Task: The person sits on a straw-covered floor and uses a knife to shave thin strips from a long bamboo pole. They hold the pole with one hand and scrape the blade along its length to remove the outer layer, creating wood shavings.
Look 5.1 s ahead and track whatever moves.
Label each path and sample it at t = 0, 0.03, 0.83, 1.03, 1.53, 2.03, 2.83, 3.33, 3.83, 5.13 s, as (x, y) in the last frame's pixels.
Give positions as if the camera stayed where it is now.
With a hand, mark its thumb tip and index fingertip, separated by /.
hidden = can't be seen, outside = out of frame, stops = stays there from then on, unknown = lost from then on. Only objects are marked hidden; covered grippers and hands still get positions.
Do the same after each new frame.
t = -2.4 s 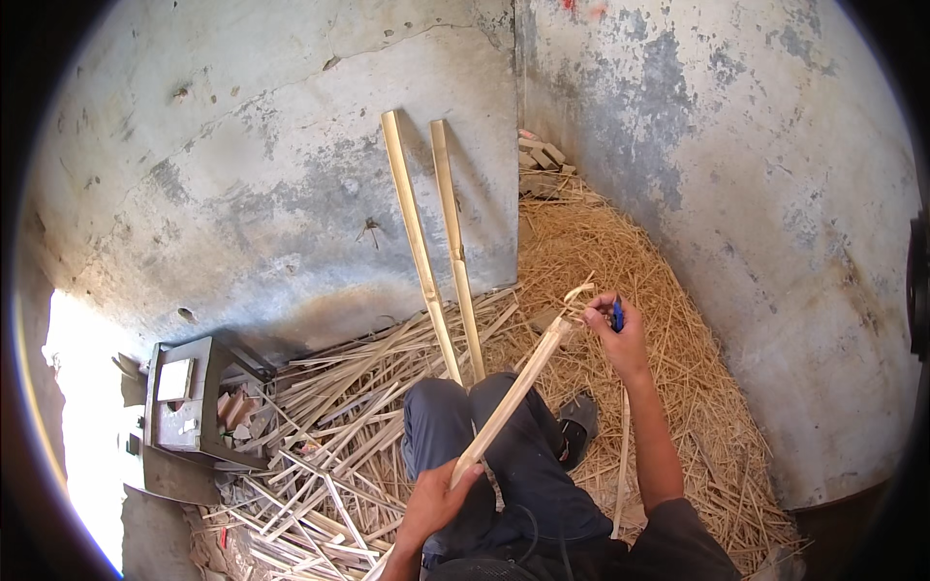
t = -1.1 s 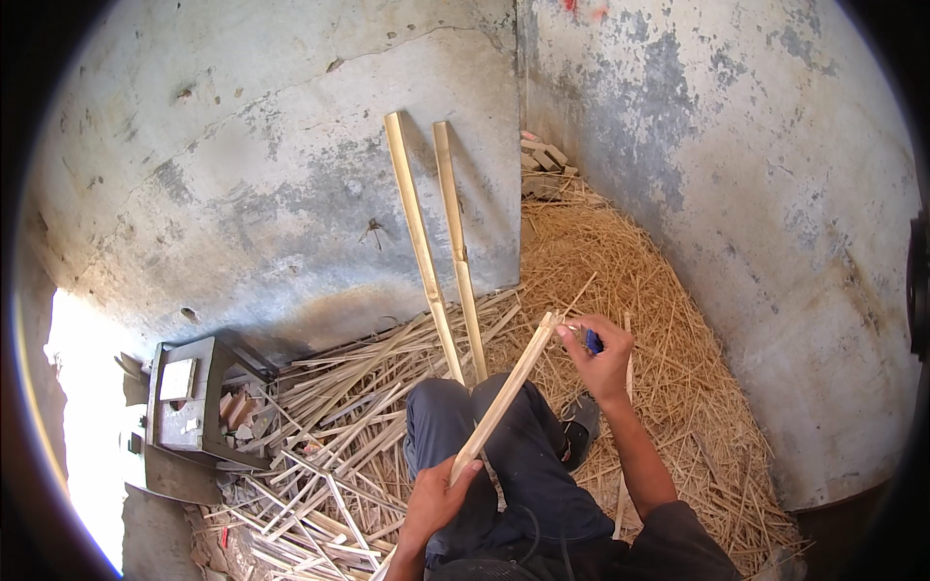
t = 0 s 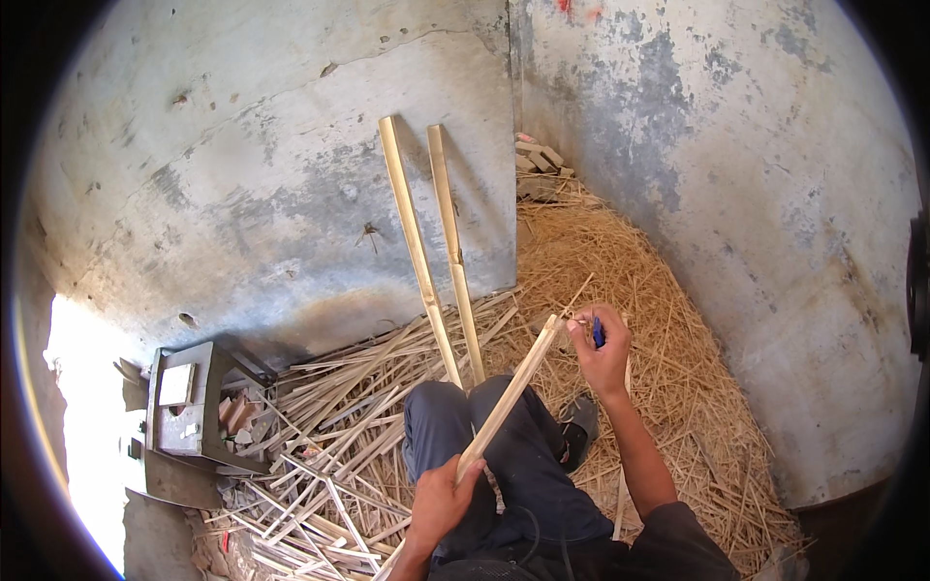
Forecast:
split bamboo strip: (503, 407) (503, 407) (485, 378) (514, 368) (538, 354) (526, 332) (517, 335) (513, 341) (508, 393) (512, 340)
blue utility knife: (597, 333) (597, 334) (614, 315) (585, 356) (589, 360) (528, 413) (521, 408) (517, 411) (582, 324) (509, 409)
left hand: (482, 461)/(471, 467) (482, 461)/(471, 467) (465, 447)/(463, 470) (488, 435)/(489, 456) (497, 434)/(512, 444) (498, 426)/(504, 429) (497, 417)/(499, 421) (487, 425)/(487, 449) (482, 460)/(477, 488) (487, 415)/(479, 431)
right hand: (575, 319)/(581, 319) (574, 318)/(581, 319) (593, 319)/(598, 313) (551, 361)/(540, 341) (547, 365)/(543, 342) (511, 427)/(518, 396) (509, 420)/(515, 386) (507, 417)/(515, 387) (565, 326)/(577, 313) (497, 419)/(511, 397)

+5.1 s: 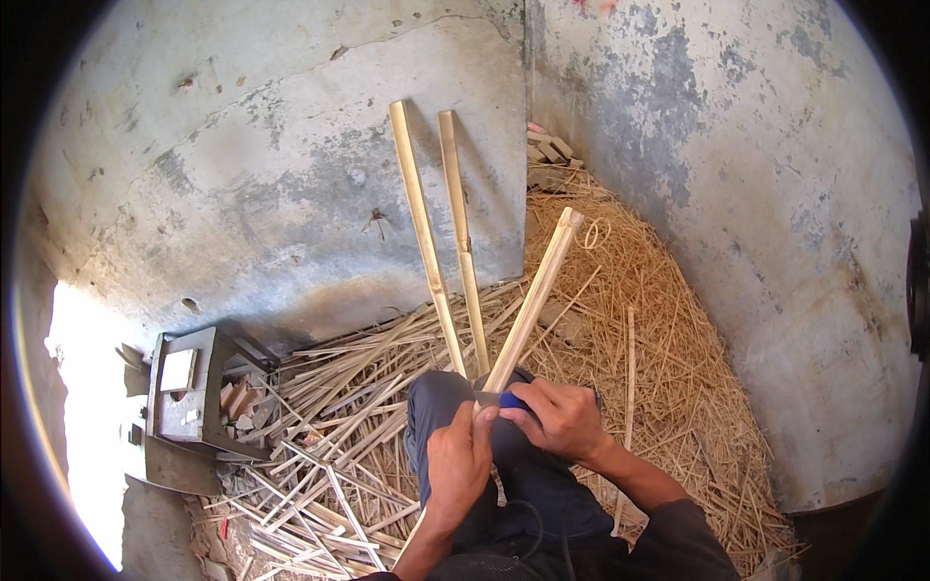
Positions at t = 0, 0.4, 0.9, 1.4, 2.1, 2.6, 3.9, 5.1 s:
split bamboo strip: (519, 333) (519, 336) (514, 339) (516, 351) (509, 369) (520, 378) (513, 356) (523, 319)
blue utility knife: (514, 402) (515, 400) (512, 398) (538, 366) (578, 330) (614, 307) (578, 331) (517, 402)
left hand: (492, 408)/(483, 424) (490, 410)/(481, 425) (484, 413)/(475, 430) (482, 425)/(472, 444) (474, 434)/(477, 460) (487, 441)/(486, 458) (470, 419)/(477, 449) (501, 406)/(490, 408)
right hand: (502, 413)/(516, 391) (503, 409)/(519, 389) (498, 406)/(514, 387) (527, 367)/(543, 351) (564, 329)/(556, 316) (575, 299)/(578, 302) (548, 333)/(546, 313) (508, 414)/(517, 390)

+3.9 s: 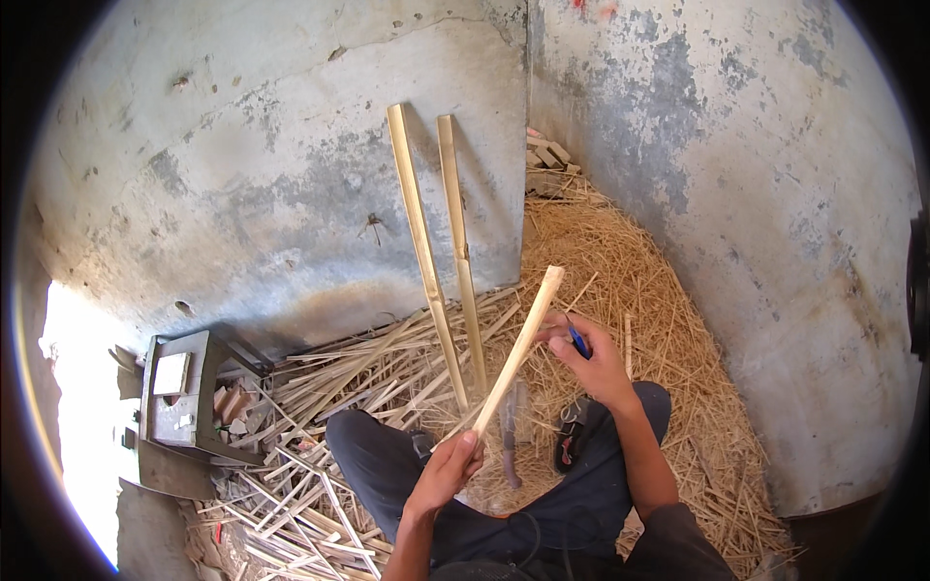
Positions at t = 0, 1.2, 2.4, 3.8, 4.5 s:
split bamboo strip: (511, 366) (523, 329) (515, 377) (521, 351) (520, 385)
blue utility knife: (578, 341) (517, 413) (577, 323) (539, 387) (607, 310)
left hand: (468, 430)/(475, 460) (500, 418)/(488, 419) (484, 450)/(478, 456) (493, 431)/(475, 436) (486, 457)/(478, 455)
right hand: (548, 343)/(546, 322) (507, 426)/(517, 401) (561, 332)/(562, 325) (525, 391)/(537, 377) (589, 309)/(594, 301)

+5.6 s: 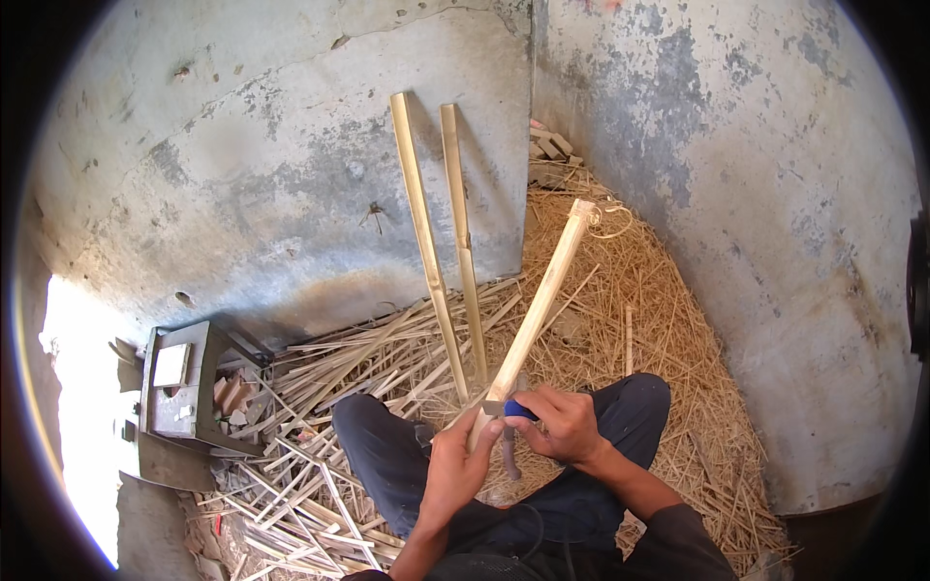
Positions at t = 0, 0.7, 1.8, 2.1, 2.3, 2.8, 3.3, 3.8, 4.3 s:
split bamboo strip: (527, 334) (524, 344) (532, 326) (528, 331) (530, 365) (509, 382) (520, 377) (517, 378) (526, 369)
blue utility knife: (519, 411) (532, 387) (517, 413) (515, 412) (587, 327) (579, 313) (584, 312) (594, 307) (606, 294)
left hand: (500, 419)/(497, 411) (493, 426)/(493, 428) (495, 420)/(495, 434) (494, 418)/(495, 428) (492, 441)/(490, 455) (473, 455)/(468, 473) (469, 450)/(470, 485) (475, 451)/(469, 476) (477, 456)/(473, 482)
right hand: (506, 421)/(516, 398) (521, 395)/(532, 376) (507, 424)/(517, 404) (506, 420)/(516, 401) (572, 327)/(583, 317) (565, 316)/(577, 303) (569, 314)/(577, 307) (582, 309)/(595, 298) (598, 293)/(607, 281)

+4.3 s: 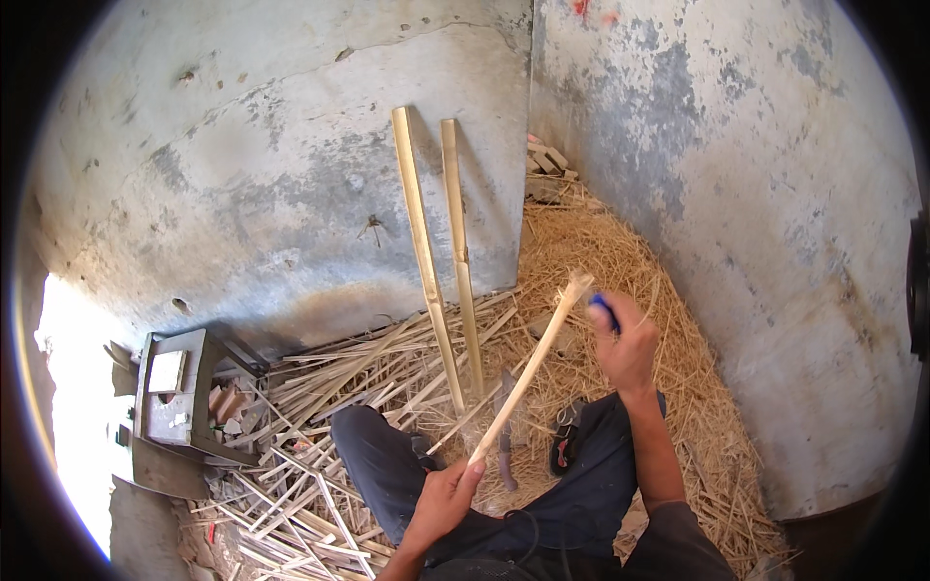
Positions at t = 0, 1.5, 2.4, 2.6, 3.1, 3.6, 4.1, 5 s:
split bamboo strip: (523, 381) (513, 393) (529, 394) (530, 394) (515, 345) (521, 331) stops
blue utility knife: (602, 306) (603, 334) (623, 313) (634, 316) (572, 337) (521, 417) (513, 420) (512, 413)
left hand: (476, 467)/(472, 492) (485, 458)/(479, 457) (491, 463)/(486, 486) (490, 460)/(484, 483) (481, 437)/(483, 460) (491, 429)/(493, 433) (500, 424)/(482, 425) (490, 423)/(479, 425)
right hand: (594, 306)/(603, 294) (581, 316)/(589, 306) (606, 302)/(609, 297) (631, 292)/(630, 289) (551, 348)/(561, 326) (508, 433)/(517, 406) (504, 434)/(509, 409) (515, 410)/(522, 391)

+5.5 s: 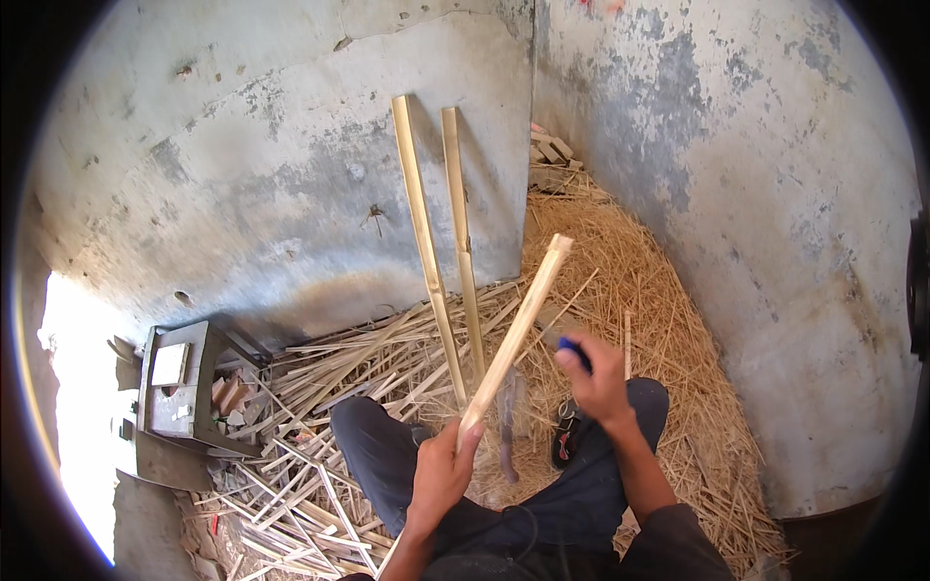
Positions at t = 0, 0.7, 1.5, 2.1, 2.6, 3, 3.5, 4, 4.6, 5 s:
split bamboo strip: (510, 346) (539, 341) (535, 323) (522, 342) (507, 386) (509, 387) (523, 370) (505, 373) (520, 375) (510, 394)
blue utility knife: (573, 350) (562, 367) (531, 393) (536, 384) (578, 324) (584, 328) (580, 332) (605, 327) (572, 339) (583, 351)
left hand: (478, 428)/(471, 435) (495, 418)/(499, 435) (500, 413)/(498, 421) (483, 430)/(480, 451) (469, 466)/(465, 492) (472, 460)/(468, 480) (494, 426)/(504, 425) (487, 423)/(483, 417) (496, 430)/(490, 420) (488, 445)/(486, 437)
right hand: (561, 349)/(566, 334) (537, 378)/(536, 362) (520, 407)/(528, 381) (526, 393)/(537, 371) (562, 331)/(572, 315) (567, 334)/(579, 317) (566, 350)/(567, 337) (574, 328)/(567, 306) (563, 347)/(563, 325) (578, 359)/(567, 348)

